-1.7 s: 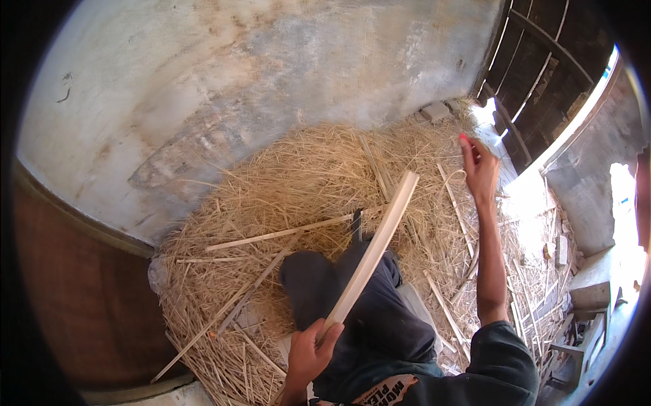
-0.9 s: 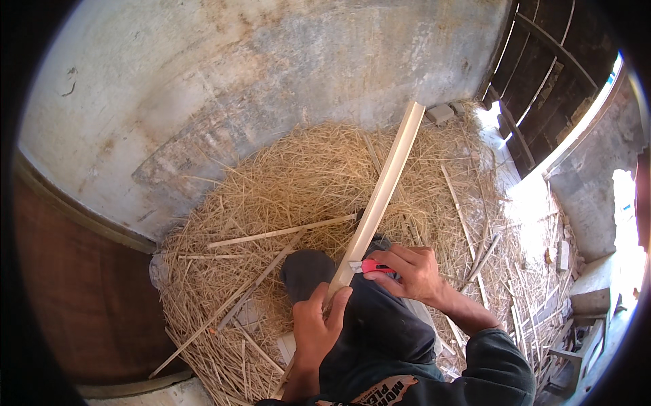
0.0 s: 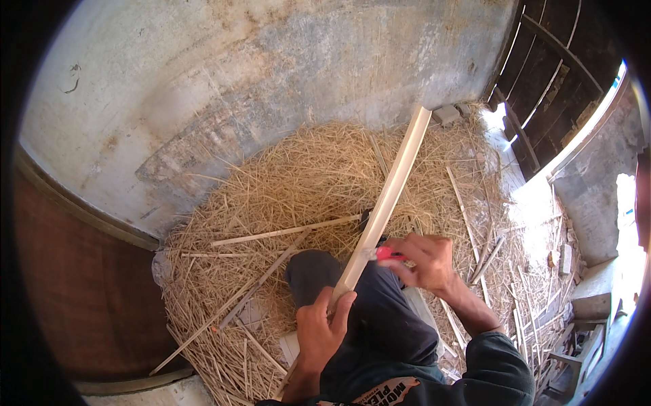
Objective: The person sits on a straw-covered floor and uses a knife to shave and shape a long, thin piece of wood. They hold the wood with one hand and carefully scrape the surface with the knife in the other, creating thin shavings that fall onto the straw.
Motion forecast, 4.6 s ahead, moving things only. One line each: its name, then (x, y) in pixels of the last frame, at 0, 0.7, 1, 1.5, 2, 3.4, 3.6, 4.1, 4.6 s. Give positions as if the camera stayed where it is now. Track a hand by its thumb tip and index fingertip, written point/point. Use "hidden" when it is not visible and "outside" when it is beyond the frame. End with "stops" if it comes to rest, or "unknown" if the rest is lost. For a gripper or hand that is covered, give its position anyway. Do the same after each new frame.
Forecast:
long bamboo strip: (370, 235) (356, 254) (362, 223) (378, 223) (374, 228) (374, 219) (373, 223) (391, 259) (369, 222)
red utility knife: (388, 254) (464, 173) (397, 254) (385, 267) (397, 241) (379, 261) (380, 259) (458, 161) (416, 221)
left hand: (353, 293)/(340, 307) (331, 322)/(329, 331) (338, 297)/(339, 307) (353, 293)/(349, 305) (348, 302)/(345, 309) (346, 289)/(342, 302) (344, 292)/(340, 305) (350, 321)/(347, 333) (342, 294)/(338, 305)
right hand: (384, 257)/(393, 242) (461, 170)/(458, 172) (387, 258)/(392, 246) (375, 277)/(385, 259) (391, 243)/(397, 230) (373, 270)/(382, 253) (374, 268)/(383, 251) (456, 161)/(461, 157) (411, 225)/(415, 213)

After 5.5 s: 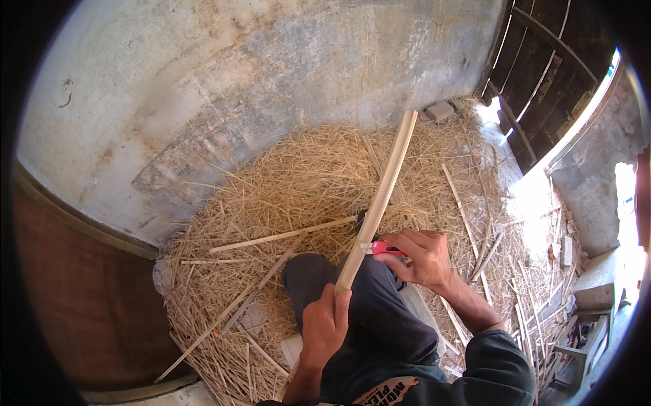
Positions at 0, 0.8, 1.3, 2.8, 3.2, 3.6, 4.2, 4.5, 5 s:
long bamboo strip: (371, 223) (363, 224) (373, 222) (375, 223) (374, 225) (369, 252) (374, 228) (373, 228) (372, 238)
red utility knife: (382, 249) (385, 254) (374, 266) (380, 268) (391, 247) (462, 168) (384, 266) (378, 272) (400, 235)
left hand: (347, 290)/(340, 302) (334, 294)/(339, 309) (343, 288)/(345, 303) (354, 289)/(345, 300) (353, 292)/(343, 304) (345, 317)/(334, 328) (354, 291)/(345, 299) (355, 291)/(345, 304) (348, 302)/(341, 314)
right hand: (377, 256)/(384, 242) (379, 262)/(383, 248) (369, 276)/(375, 259) (373, 276)/(380, 259) (385, 252)/(391, 240) (457, 169)/(461, 172) (379, 276)/(385, 259) (372, 283)/(379, 264) (390, 245)/(394, 232)

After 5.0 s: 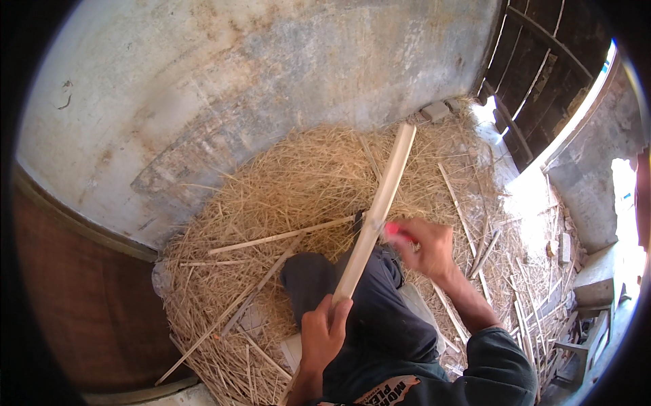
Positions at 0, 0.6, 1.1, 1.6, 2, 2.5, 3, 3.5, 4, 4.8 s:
long bamboo strip: (369, 235) (381, 266) (355, 235) (366, 245) (358, 239) (366, 223) (388, 221) (374, 218) (381, 222) (378, 214)
red utility knife: (397, 231) (450, 147) (442, 172) (435, 171) (452, 172) (417, 211) (412, 209) (379, 262) (390, 239) (371, 274)
left hand: (347, 299)/(340, 311) (343, 328)/(340, 336) (334, 303)/(335, 311) (343, 306)/(339, 311) (336, 303)/(333, 312) (350, 288)/(345, 298) (353, 292)/(357, 292) (349, 286)/(350, 290) (353, 291)/(350, 295) (353, 284)/(347, 291)
right hand: (387, 242)/(391, 229) (442, 153)/(445, 154) (429, 175)/(425, 170) (414, 172)/(412, 169) (433, 169)/(432, 159) (396, 214)/(395, 195) (403, 218)/(401, 204) (373, 271)/(378, 254) (386, 244)/(391, 230) (367, 286)/(372, 267)

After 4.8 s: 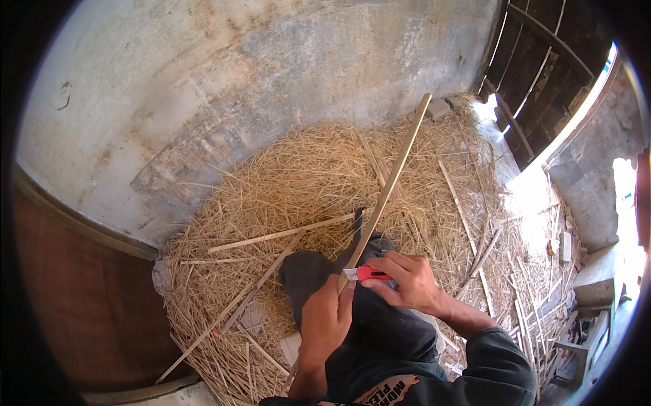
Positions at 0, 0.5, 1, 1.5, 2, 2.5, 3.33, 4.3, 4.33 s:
long bamboo strip: (376, 213) (373, 212) (370, 216) (373, 220) (374, 246) (352, 231) (370, 216) (373, 244) (372, 245)
red utility knife: (369, 273) (369, 269) (371, 261) (381, 249) (421, 185) (452, 172) (366, 268) (415, 193) (415, 193)
left hand: (351, 283)/(345, 290) (352, 281)/(346, 289) (349, 283)/(342, 291) (349, 289)/(342, 298) (342, 310)/(337, 321) (323, 301)/(328, 313) (343, 284)/(340, 298) (340, 310)/(337, 322) (339, 311)/(337, 323)
right hand: (365, 285)/(370, 266) (366, 279)/(371, 261) (369, 270)/(376, 252) (379, 251)/(387, 235) (418, 185)/(421, 176) (448, 176)/(447, 173) (361, 278)/(368, 260) (408, 196)/(415, 187) (408, 196)/(414, 187)

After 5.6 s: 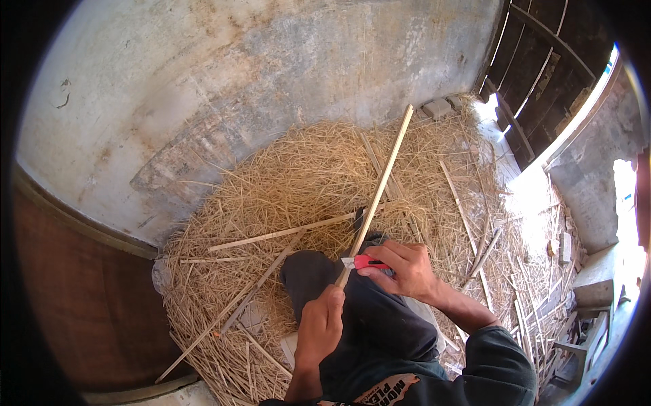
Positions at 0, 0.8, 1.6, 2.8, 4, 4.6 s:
long bamboo strip: (369, 216) (373, 218) (358, 250) (372, 242) (292, 273) (339, 161)
red utility knife: (367, 262) (371, 261) (460, 168) (440, 168) (405, 243) (414, 246)
left hand: (336, 289)/(342, 302) (339, 291)/(347, 307) (322, 318)/(328, 334) (330, 307)/(335, 321) (307, 274)/(277, 286) (292, 232)/(261, 208)
right hand: (362, 271)/(368, 254) (366, 270)/(373, 252) (454, 163)/(461, 162) (423, 164)/(418, 167) (399, 258)/(394, 237) (395, 247)/(380, 246)

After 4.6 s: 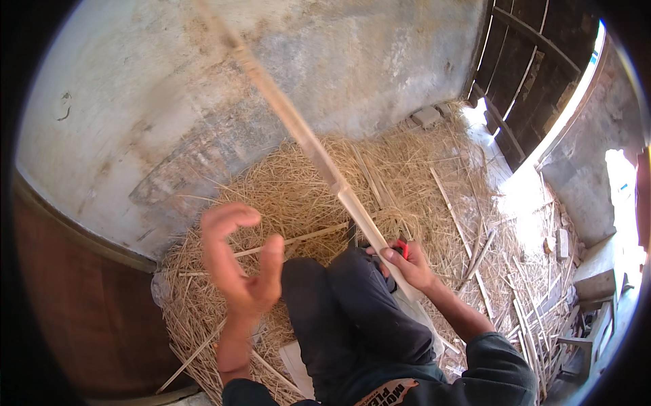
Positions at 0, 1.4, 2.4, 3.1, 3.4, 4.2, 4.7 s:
long bamboo strip: (328, 171) (357, 170) (354, 164) (370, 169) (366, 170) (360, 170) (391, 199)
red utility knife: (403, 249) (392, 216) (359, 258) (388, 202) (380, 209) (374, 215) (432, 139)
left hand: (281, 233)/(253, 211) (364, 297)/(363, 278) (339, 287)/(335, 298) (342, 300)/(334, 309) (339, 308)/(332, 316) (332, 315)/(322, 326) (334, 337)/(322, 342)
right hand: (384, 250)/(371, 251) (358, 225)/(352, 200) (356, 269)/(354, 244) (374, 215)/(377, 197) (373, 218)/(376, 199) (366, 222)/(368, 203) (421, 143)/(429, 136)

